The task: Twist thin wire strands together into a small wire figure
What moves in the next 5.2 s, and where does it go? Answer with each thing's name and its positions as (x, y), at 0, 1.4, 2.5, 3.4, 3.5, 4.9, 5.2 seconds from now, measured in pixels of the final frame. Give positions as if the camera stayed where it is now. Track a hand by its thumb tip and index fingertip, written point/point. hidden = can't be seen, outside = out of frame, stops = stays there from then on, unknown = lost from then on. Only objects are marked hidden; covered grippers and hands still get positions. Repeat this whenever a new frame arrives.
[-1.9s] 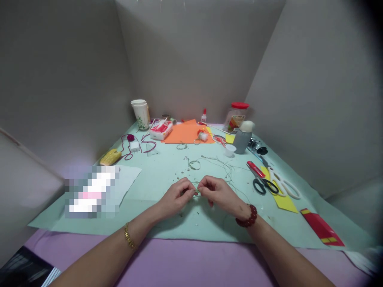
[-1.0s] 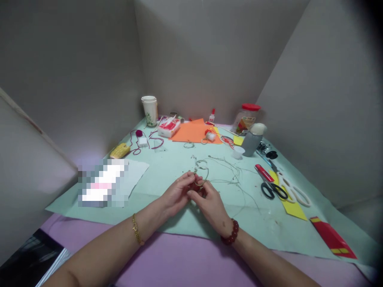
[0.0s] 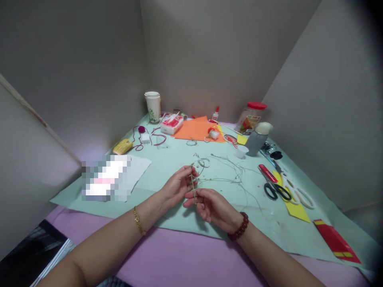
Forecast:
green cord bracelet: (193, 187) (195, 168) (197, 171) (197, 176) (197, 175) (199, 175) (199, 179)
left hand: (193, 169)/(192, 172) (195, 169)/(194, 174) (193, 174)/(193, 177) (194, 177)/(195, 181) (194, 176)/(194, 181) (198, 181)/(197, 188) (195, 178)/(195, 185)
right hand: (196, 191)/(186, 197) (196, 168)/(192, 169) (200, 173)/(200, 178) (203, 177)/(200, 181) (203, 177)/(199, 181) (203, 182)/(200, 186) (206, 179)/(202, 178)

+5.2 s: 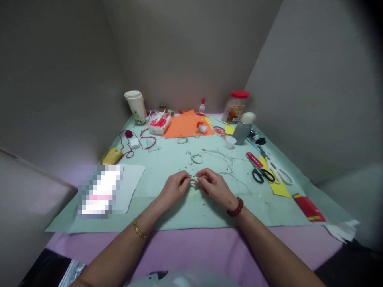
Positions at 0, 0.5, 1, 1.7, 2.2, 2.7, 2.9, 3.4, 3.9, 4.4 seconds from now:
green cord bracelet: (194, 181) (202, 182) (187, 177) (180, 172) (172, 156) (169, 155) (168, 156) stops
green beaded cord bracelet: (197, 159) (197, 159) (197, 159) (197, 159) (197, 159) (197, 159) (197, 159) (199, 160) (203, 162) (198, 167)
left hand: (191, 179)/(191, 184) (194, 178)/(191, 183) (183, 170)/(183, 174) (176, 163)/(175, 168) (163, 155)/(163, 159) (159, 157)/(160, 158) (159, 157)/(160, 159) (158, 156)/(159, 157) (197, 168)/(199, 170) (195, 167)/(195, 173)
right hand: (200, 178)/(197, 178) (205, 174)/(202, 174) (193, 174)/(197, 180) (200, 180)/(200, 184) (206, 184)/(206, 190) (207, 187)/(206, 193) (210, 171)/(207, 176) (203, 160)/(203, 163) (207, 167)/(204, 171) (204, 171)/(199, 175)

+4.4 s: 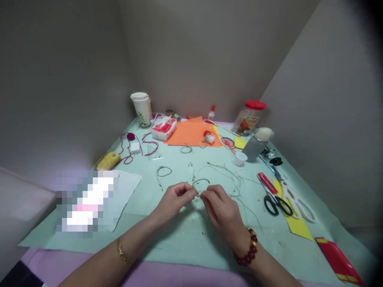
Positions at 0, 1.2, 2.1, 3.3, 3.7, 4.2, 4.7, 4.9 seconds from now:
green beaded cord bracelet: (200, 188) (204, 192) (204, 195) (198, 199) (196, 206) (198, 209) (198, 209) (198, 202)
left hand: (196, 191)/(196, 197) (198, 194)/(197, 198) (200, 197)/(196, 200) (195, 190)/(192, 201) (196, 198)/(202, 199) (197, 196)/(196, 202) stops
right hand: (207, 197)/(201, 200) (205, 201)/(200, 199) (205, 202)/(201, 206) (201, 200)/(203, 207) (201, 199)/(203, 207) (199, 199)/(201, 207) (199, 199)/(201, 208) (199, 198)/(202, 204)

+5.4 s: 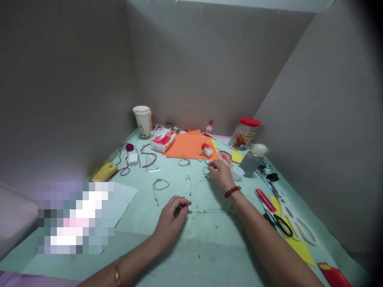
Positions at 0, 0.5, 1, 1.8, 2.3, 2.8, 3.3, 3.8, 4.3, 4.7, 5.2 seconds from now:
green cord bracelet with white beads: (184, 163) (184, 163) (184, 163) (183, 163) (191, 203) (197, 204) stops
left hand: (187, 207)/(190, 207) (188, 211)/(193, 214) (193, 222)/(200, 216) (184, 207)/(190, 205) (185, 202)/(187, 209) (190, 210)/(190, 216) (191, 214)/(191, 221) (192, 215)/(193, 221) (192, 215)/(195, 219) (194, 215)/(196, 219) (196, 217)/(196, 215)
right hand: (210, 167)/(208, 167) (226, 178)/(223, 177) (234, 191)/(232, 192) (188, 165)/(186, 168) (200, 200)/(195, 200) (202, 198)/(198, 195) stops

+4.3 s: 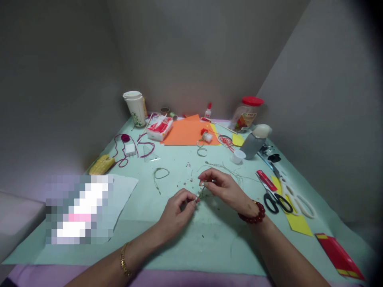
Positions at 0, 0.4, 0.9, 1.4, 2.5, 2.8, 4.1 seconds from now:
green cord bracelet with white beads: (200, 191) (200, 191) (200, 191) (200, 191) (196, 191) (186, 190) (183, 188)
left hand: (195, 201)/(197, 204) (196, 201)/(199, 204) (198, 202)/(199, 200) (197, 203)/(199, 200) (192, 192)/(191, 198) (179, 182)/(181, 190) (178, 179)/(178, 186)
right hand: (206, 183)/(200, 180) (204, 182)/(200, 180) (204, 182)/(200, 179) (204, 181)/(200, 179) (202, 183)/(199, 181) (194, 187)/(191, 186) (185, 181)/(185, 179)

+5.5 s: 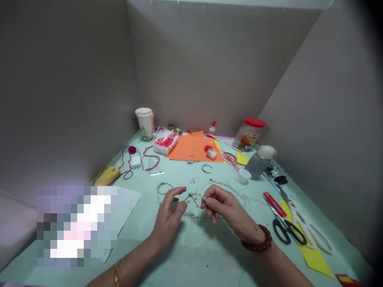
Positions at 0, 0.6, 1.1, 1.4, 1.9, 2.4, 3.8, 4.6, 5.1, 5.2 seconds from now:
green cord bracelet with white beads: (195, 199) (197, 207) (197, 208) (197, 208) (197, 208) (197, 207) (190, 207) (188, 209) stops
left hand: (185, 201)/(186, 191) (190, 205)/(192, 206) (188, 204)/(193, 204) (186, 202)/(192, 204) (187, 201)/(192, 204) (189, 203)/(192, 206) (183, 198)/(186, 199) stops
right hand: (204, 197)/(206, 200) (205, 198)/(207, 200) (205, 199)/(206, 201) (204, 198)/(207, 201) (205, 199)/(207, 201) (204, 201)/(205, 204) (194, 212)/(193, 211) (193, 220)/(194, 223) stops

